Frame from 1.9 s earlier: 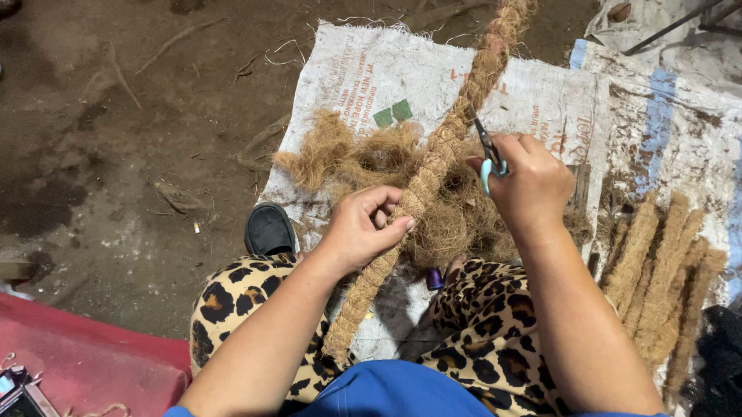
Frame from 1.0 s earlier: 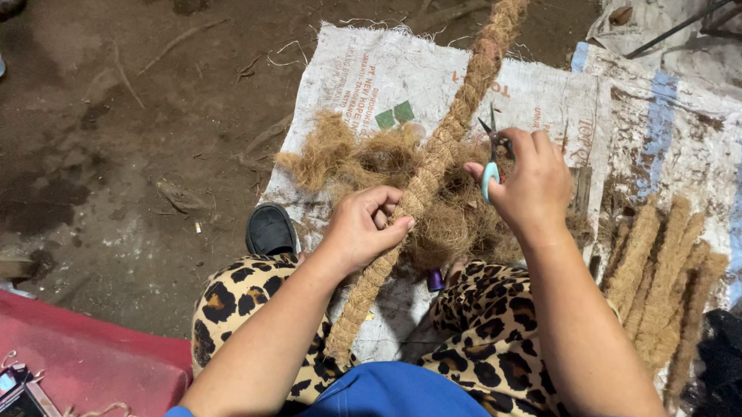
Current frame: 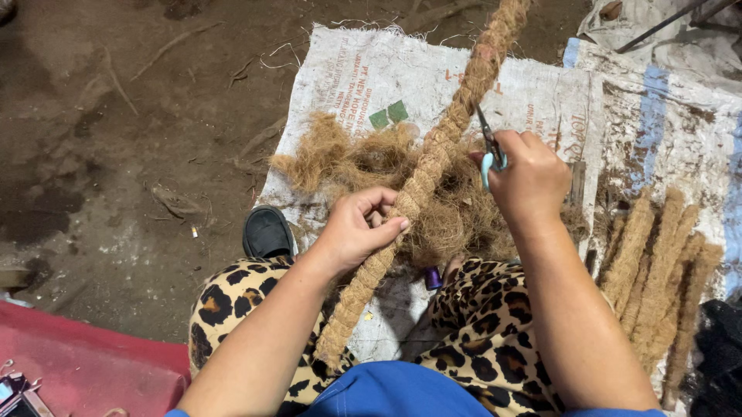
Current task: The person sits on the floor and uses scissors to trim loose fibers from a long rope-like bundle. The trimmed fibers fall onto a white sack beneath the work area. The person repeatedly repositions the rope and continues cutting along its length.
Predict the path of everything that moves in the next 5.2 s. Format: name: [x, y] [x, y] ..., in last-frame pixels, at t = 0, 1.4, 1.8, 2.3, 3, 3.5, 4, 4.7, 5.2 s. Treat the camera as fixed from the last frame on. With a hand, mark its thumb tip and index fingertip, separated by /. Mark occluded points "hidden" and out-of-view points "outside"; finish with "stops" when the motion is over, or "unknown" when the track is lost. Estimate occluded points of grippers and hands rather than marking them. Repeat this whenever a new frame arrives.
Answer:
long coir fiber rope bundle: [422, 183] [414, 180] [407, 182] [410, 182] [423, 177] [392, 176] [389, 176] [391, 179] [397, 182]
scissors with light blue handles: [489, 146] [448, 169] [453, 167] [456, 164] [458, 163] [435, 193] [425, 193] [443, 180] [433, 177]
left hand: [404, 224]/[400, 213] [402, 210]/[410, 190] [396, 204]/[399, 184] [402, 206]/[419, 194] [422, 222]/[415, 204] [394, 206]/[382, 190] [394, 200]/[377, 184] [393, 203]/[385, 198] [395, 202]/[382, 204]
right hand: [467, 148]/[495, 149] [425, 187]/[457, 146] [427, 181]/[458, 151] [432, 175]/[434, 161] [422, 185]/[440, 156] [427, 213]/[433, 172] [433, 195]/[428, 181] [428, 189]/[449, 176] [418, 191]/[440, 168]

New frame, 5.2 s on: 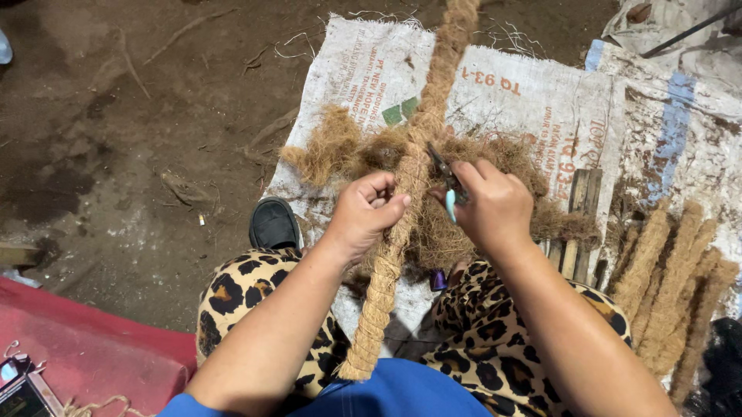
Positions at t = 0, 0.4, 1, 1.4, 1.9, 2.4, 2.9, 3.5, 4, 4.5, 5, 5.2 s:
long coir fiber rope bundle: [412, 180] [417, 181] [399, 181] [390, 181] [390, 181] [375, 173] [371, 172] [370, 169] [370, 169] [370, 168] [433, 170] [447, 171]
scissors with light blue handles: [449, 177] [450, 177] [442, 213] [435, 206] [434, 209] [418, 235] [418, 233] [428, 228] [433, 229] [428, 233] [488, 165] [496, 163]
left hand: [409, 200]/[395, 201] [413, 203]/[408, 193] [397, 181]/[394, 184] [386, 173]/[386, 173] [380, 169]/[382, 156] [364, 156]/[369, 146] [359, 153]/[368, 146] [358, 154]/[366, 147] [358, 153]/[364, 144] [357, 153]/[362, 145] [428, 209]/[426, 202] [435, 220]/[423, 195]
right hand: [432, 190]/[456, 168] [435, 191]/[461, 166] [434, 230]/[442, 188] [423, 206]/[444, 196] [415, 214]/[437, 196] [405, 240]/[413, 218] [402, 235]/[419, 227] [404, 232]/[420, 217] [407, 236]/[421, 217] [403, 237]/[423, 228] [456, 175]/[465, 146] [463, 177]/[480, 150]

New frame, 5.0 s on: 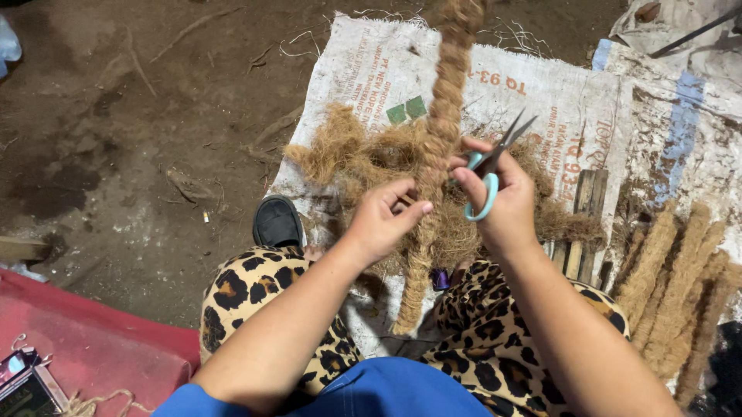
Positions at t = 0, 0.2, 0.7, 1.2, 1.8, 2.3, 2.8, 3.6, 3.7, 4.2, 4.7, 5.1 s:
long coir fiber rope bundle: [435, 168] [449, 169] [436, 170] [419, 175] [414, 178] [413, 176] [430, 174] [425, 174] [424, 174] [423, 173] [441, 176] [454, 180]
scissors with light blue handles: [490, 162] [498, 161] [482, 189] [452, 185] [449, 184] [445, 185] [483, 163] [460, 177] [461, 177] [462, 177] [495, 155] [502, 157]
left hand: [430, 207]/[428, 200] [437, 218]/[425, 193] [432, 206]/[414, 186] [427, 201]/[405, 188] [425, 196]/[402, 184] [422, 195]/[400, 181] [430, 211]/[414, 191] [424, 204]/[408, 186] [422, 201]/[407, 184] [421, 201]/[405, 185] [432, 210]/[420, 191] [442, 213]/[435, 187]
right hand: [458, 172]/[467, 144] [465, 175]/[482, 148] [444, 198]/[470, 159] [454, 195]/[453, 164] [450, 186]/[458, 167] [462, 197]/[456, 175] [465, 180]/[494, 142] [467, 193]/[477, 170] [465, 186]/[473, 173] [469, 189]/[475, 176] [465, 164]/[472, 146] [472, 166]/[478, 152]

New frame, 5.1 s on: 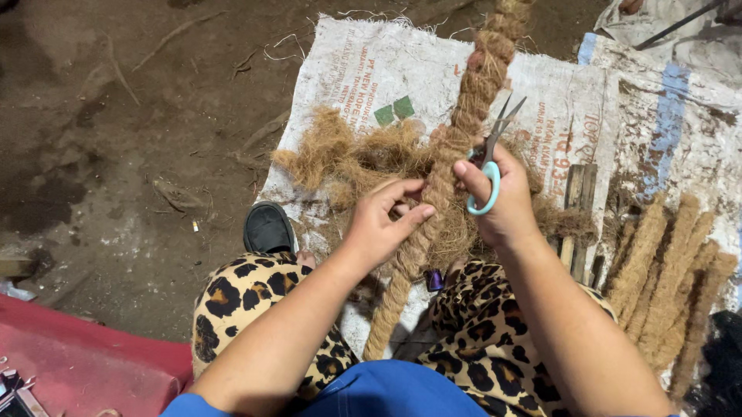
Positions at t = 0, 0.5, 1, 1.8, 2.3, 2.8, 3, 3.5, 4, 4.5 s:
long coir fiber rope bundle: [442, 180] [407, 174] [416, 178] [411, 177] [420, 178] [425, 177] [421, 177] [433, 179] [429, 180] [427, 178]
scissors with light blue handles: [488, 155] [456, 196] [445, 169] [453, 166] [453, 158] [467, 155] [461, 157] [472, 146] [472, 147] [463, 151]
left hand: [431, 214]/[424, 188] [403, 192]/[397, 172] [409, 197]/[404, 178] [408, 194]/[402, 178] [410, 203]/[408, 185] [411, 204]/[411, 186] [410, 201]/[408, 181] [418, 213]/[415, 193] [415, 209]/[415, 191] [412, 207]/[414, 191]
right hand: [458, 165]/[464, 151] [426, 204]/[455, 158] [439, 180]/[455, 148] [430, 167]/[458, 154] [441, 168]/[463, 146] [441, 170]/[474, 136] [440, 164]/[462, 150] [453, 166]/[483, 126] [451, 162]/[481, 135] [464, 160]/[468, 137]

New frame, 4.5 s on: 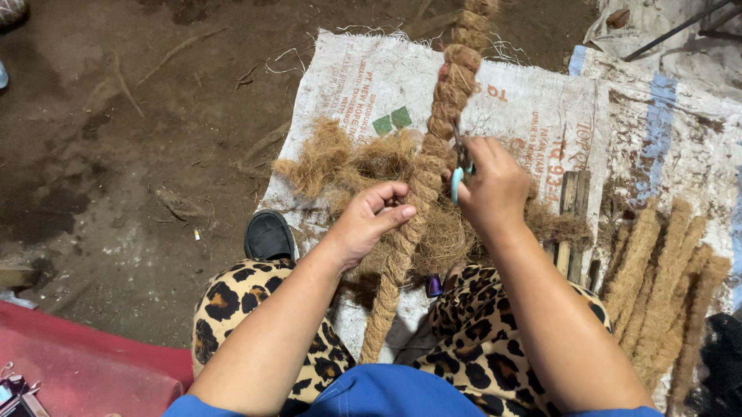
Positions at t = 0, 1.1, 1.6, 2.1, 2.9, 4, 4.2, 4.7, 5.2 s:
scissors with light blue handles: [460, 156] [475, 163] [475, 158] [475, 156] [477, 147] [503, 138] [505, 138] [506, 140] [502, 143]
left hand: [411, 211]/[413, 195] [419, 217]/[408, 205] [419, 218]/[410, 208] [424, 220]/[406, 201] [426, 228]/[407, 205] [426, 231]/[411, 205] [424, 227]/[408, 205] stops
right hand: [462, 165]/[465, 143] [441, 194]/[474, 147] [465, 182]/[479, 136] [465, 171]/[474, 138] [463, 175]/[482, 126] [497, 166]/[515, 118] [504, 160]/[511, 121] [499, 164]/[519, 116] [488, 155]/[503, 131]

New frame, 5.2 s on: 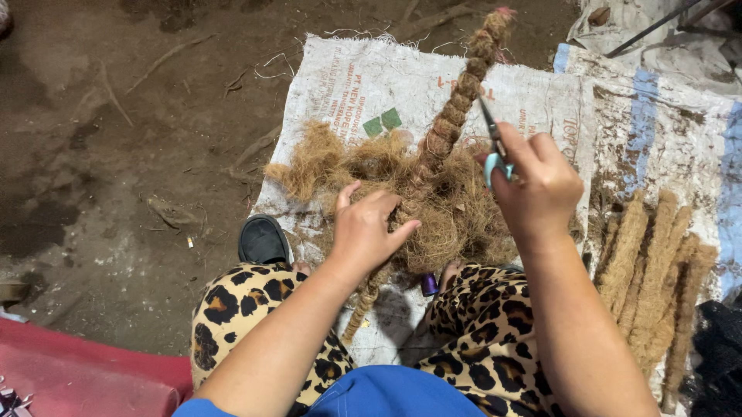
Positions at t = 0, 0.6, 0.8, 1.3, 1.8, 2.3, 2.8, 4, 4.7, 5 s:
long coir fiber rope bundle: [417, 183] [431, 193] [429, 189] [432, 193] [431, 195] [433, 197] [433, 208] [440, 214] [438, 207] [445, 203]
scissors with light blue handles: [495, 141] [523, 119] [524, 123] [530, 118] [534, 117] [552, 120] [591, 141] [576, 164] [563, 158] [533, 173]
left hand: [419, 222]/[401, 202] [420, 239]/[406, 216] [418, 235]/[404, 210] [418, 240]/[406, 216] [415, 240]/[403, 215] [413, 243]/[405, 214] [410, 249]/[403, 222] [415, 254]/[408, 225] [414, 253]/[405, 233] [425, 253]/[416, 223]
right hand: [482, 153]/[495, 129] [496, 133]/[541, 96] [497, 132]/[525, 113] [519, 128]/[541, 107] [525, 133]/[550, 108] [519, 145]/[562, 103] [560, 151]/[590, 127] [551, 167]/[583, 149] [539, 154]/[568, 145] [495, 184]/[518, 165]

